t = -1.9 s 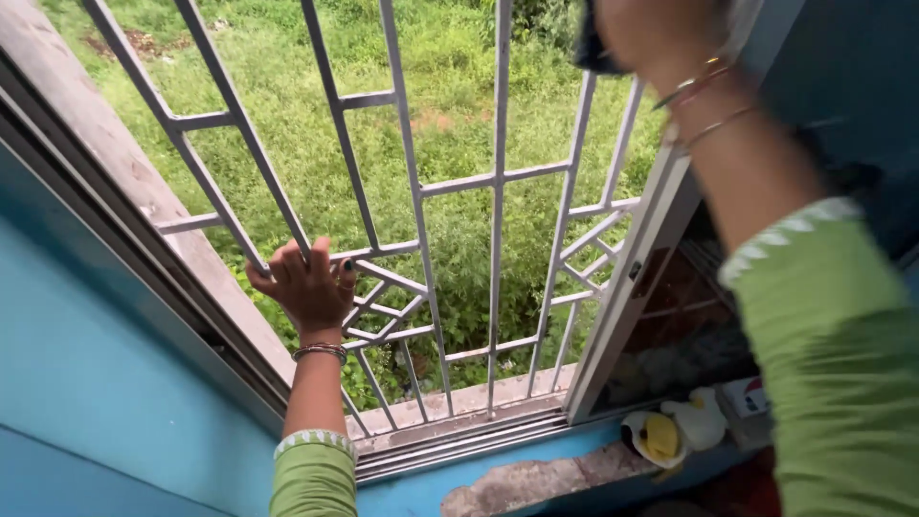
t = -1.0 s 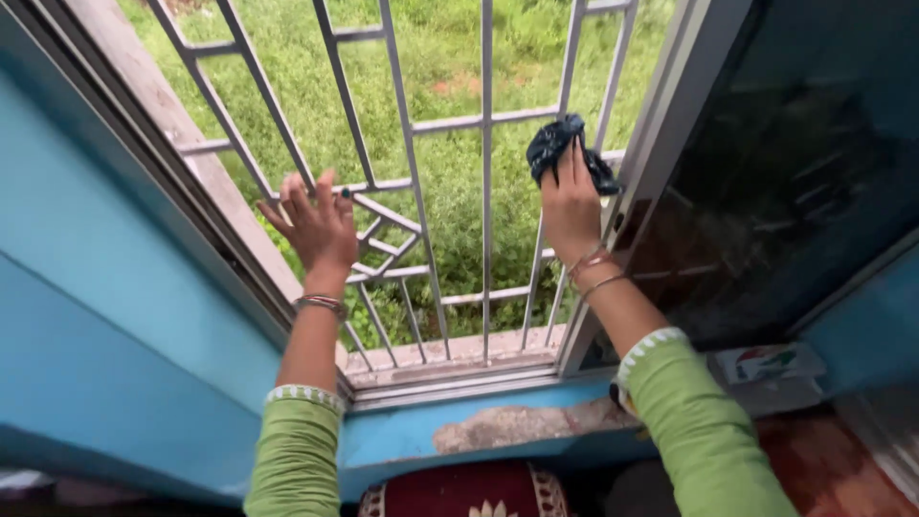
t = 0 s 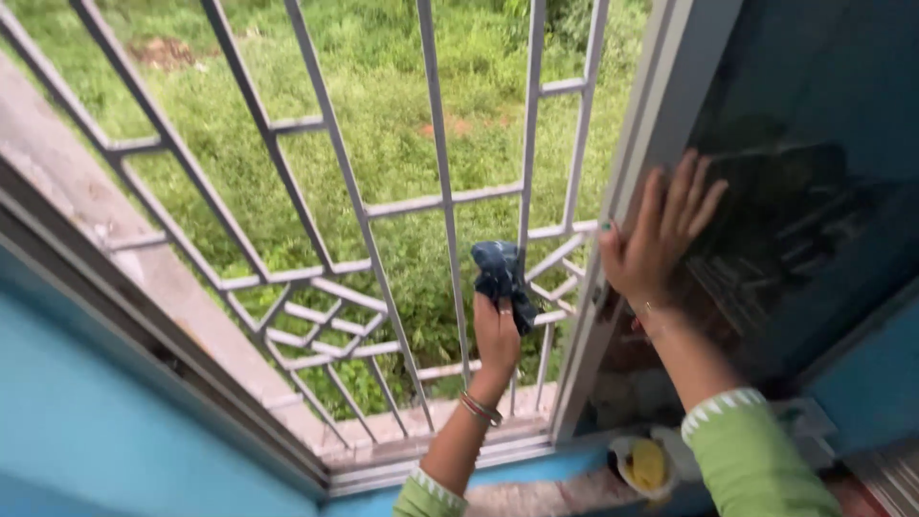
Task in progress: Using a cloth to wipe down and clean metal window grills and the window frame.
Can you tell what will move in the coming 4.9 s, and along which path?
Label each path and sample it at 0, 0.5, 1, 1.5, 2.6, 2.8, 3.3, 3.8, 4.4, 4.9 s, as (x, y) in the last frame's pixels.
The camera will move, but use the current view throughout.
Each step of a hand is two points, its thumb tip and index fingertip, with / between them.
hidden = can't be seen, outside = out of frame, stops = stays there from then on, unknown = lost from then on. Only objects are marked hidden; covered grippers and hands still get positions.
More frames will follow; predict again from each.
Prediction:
dark blue patterned cloth: (501, 279) (558, 174) (588, 201) (583, 163) (575, 218) (573, 199) (576, 171) (537, 251) (557, 229) (560, 226)
left hand: (501, 291)/(488, 266) (527, 169)/(541, 137) (570, 206)/(587, 178) (565, 159)/(590, 131) (558, 218)/(571, 200) (558, 201)/(574, 179) (570, 172)/(590, 142) (522, 236)/(525, 219) (558, 246)/(553, 217) (565, 240)/(560, 228)
right hand: (601, 225)/(657, 167) (601, 223)/(652, 172) (606, 224)/(656, 175) (607, 224)/(658, 176) (606, 226)/(652, 179) (604, 226)/(650, 178) (603, 229)/(649, 180) (605, 233)/(648, 183) (622, 225)/(663, 174) (629, 226)/(671, 172)

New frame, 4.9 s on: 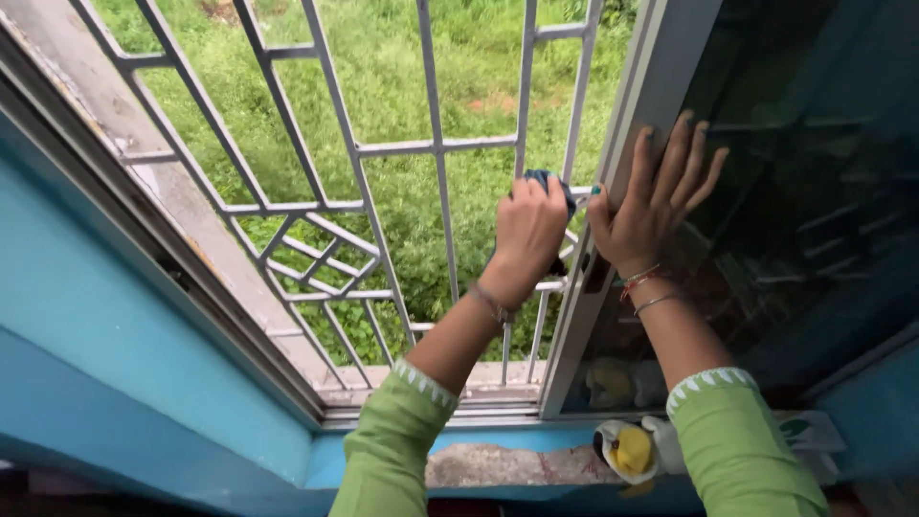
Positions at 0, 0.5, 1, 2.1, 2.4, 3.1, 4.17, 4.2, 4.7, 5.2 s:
dark blue patterned cloth: (549, 187) (536, 195) (532, 197) (558, 226) (545, 273) (559, 237) (539, 242) (535, 244) (539, 263) (573, 283)
left hand: (552, 200)/(550, 189) (551, 217)/(552, 191) (546, 220)/(549, 193) (543, 239)/(553, 183) (536, 280)/(523, 235) (542, 252)/(540, 214) (534, 263)/(541, 229) (526, 267)/(534, 234) (542, 286)/(544, 258) (559, 268)/(563, 245)

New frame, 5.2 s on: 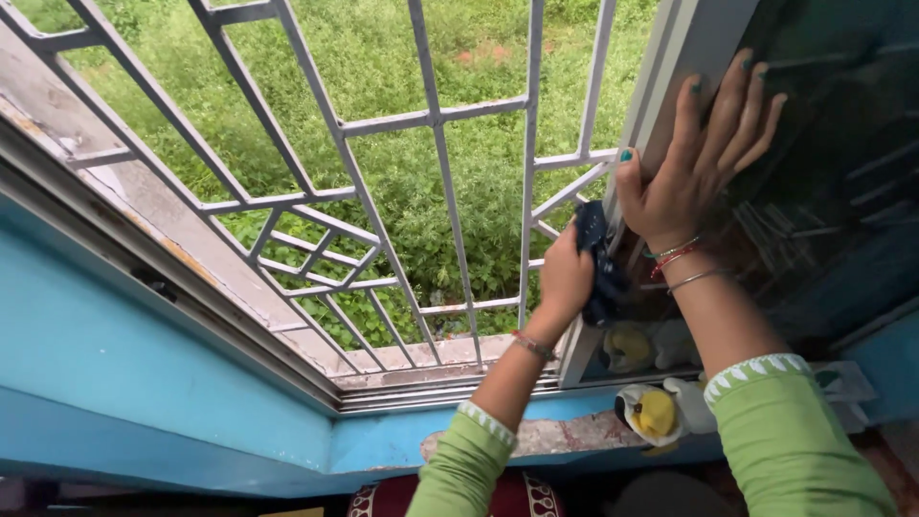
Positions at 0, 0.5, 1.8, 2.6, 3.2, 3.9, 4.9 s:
dark blue patterned cloth: (596, 256) (533, 243) (584, 281) (554, 273) (546, 273) (568, 288) (497, 378)
left hand: (579, 240)/(581, 213) (563, 255)/(561, 236) (575, 294)/(573, 259) (540, 291)/(545, 264) (539, 279)/(543, 270) (558, 294)/(565, 276) (484, 367)/(481, 337)
right hand: (633, 155)/(690, 82) (641, 157)/(696, 93) (634, 156)/(693, 88) (630, 167)/(689, 104) (657, 163)/(653, 176) (646, 166)/(646, 178) (631, 162)/(687, 99)

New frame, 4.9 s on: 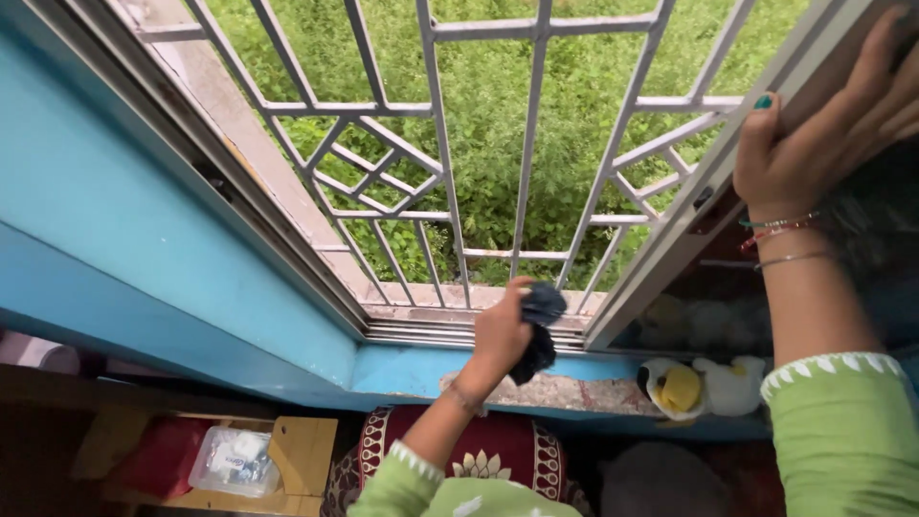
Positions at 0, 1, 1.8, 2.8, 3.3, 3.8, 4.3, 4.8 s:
dark blue patterned cloth: (538, 325) (553, 372) (564, 268) (540, 298) (539, 326) (611, 238) (564, 300) (580, 282)
left hand: (526, 312)/(528, 282) (488, 355)/(470, 294) (549, 134)/(548, 135) (541, 140)/(536, 138) (542, 141)/(535, 138) (542, 138)/(534, 135) (539, 145)/(533, 143) (543, 149)/(536, 145)
right hand: (769, 109)/(879, 34) (587, 352)/(572, 344) (577, 261)/(579, 248) (555, 309)/(556, 293) (560, 322)/(574, 308) (602, 240)/(629, 233) (579, 289)/(586, 285) (593, 282)/(603, 274)

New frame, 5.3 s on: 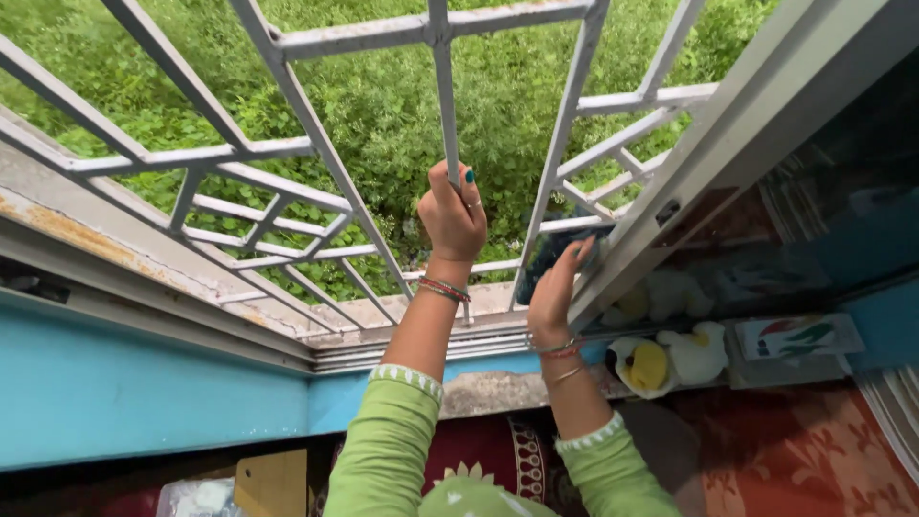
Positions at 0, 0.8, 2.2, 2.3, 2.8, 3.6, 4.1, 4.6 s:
dark blue patterned cloth: (557, 253) (551, 295) (479, 260) (475, 260) (470, 265) (451, 354) (413, 342) (417, 287)
left hand: (470, 174)/(462, 168) (476, 182)/(465, 172) (474, 294)/(481, 297) (471, 293)/(473, 296) (465, 308)/(464, 297) (413, 400)/(409, 376) (417, 347)/(392, 327) (443, 294)/(436, 269)
right hand: (570, 255)/(581, 242) (544, 333)/(564, 304) (513, 181)/(468, 196) (484, 195)/(484, 180) (500, 199)/(462, 213) (468, 350)/(480, 320) (457, 368)/(448, 341) (552, 380)/(546, 363)

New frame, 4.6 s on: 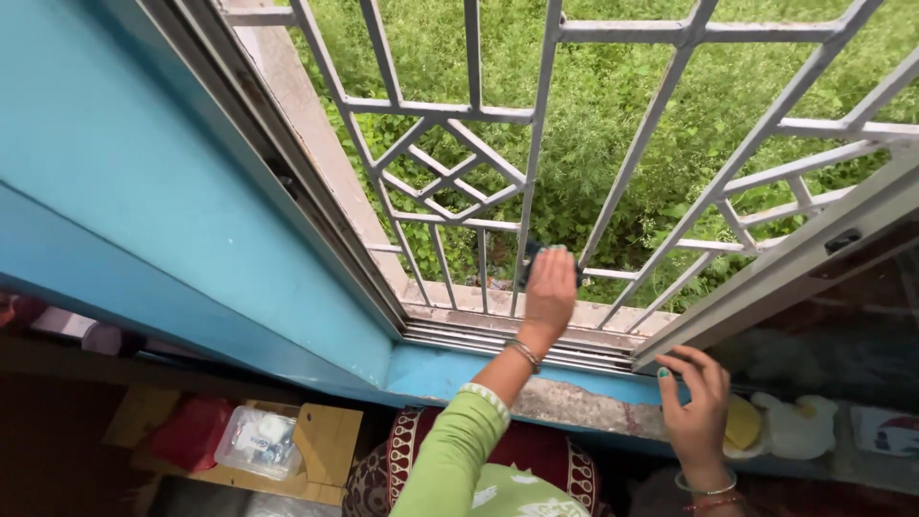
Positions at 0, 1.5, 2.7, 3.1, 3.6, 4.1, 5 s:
dark blue patterned cloth: (546, 263) (544, 269) (525, 280) (530, 272) (531, 308) (528, 301) (496, 254)
left hand: (566, 276)/(567, 252) (546, 270)/(527, 248) (526, 292)/(516, 269) (527, 284)/(508, 260) (521, 312)/(506, 288) (522, 311)/(511, 294) (501, 252)/(482, 240)
right hand: (663, 372)/(661, 355) (633, 158)/(636, 159) (607, 158)/(622, 158) (602, 169)/(615, 164) (610, 169)/(618, 168) (617, 169)/(624, 167) (624, 181)/(626, 176)

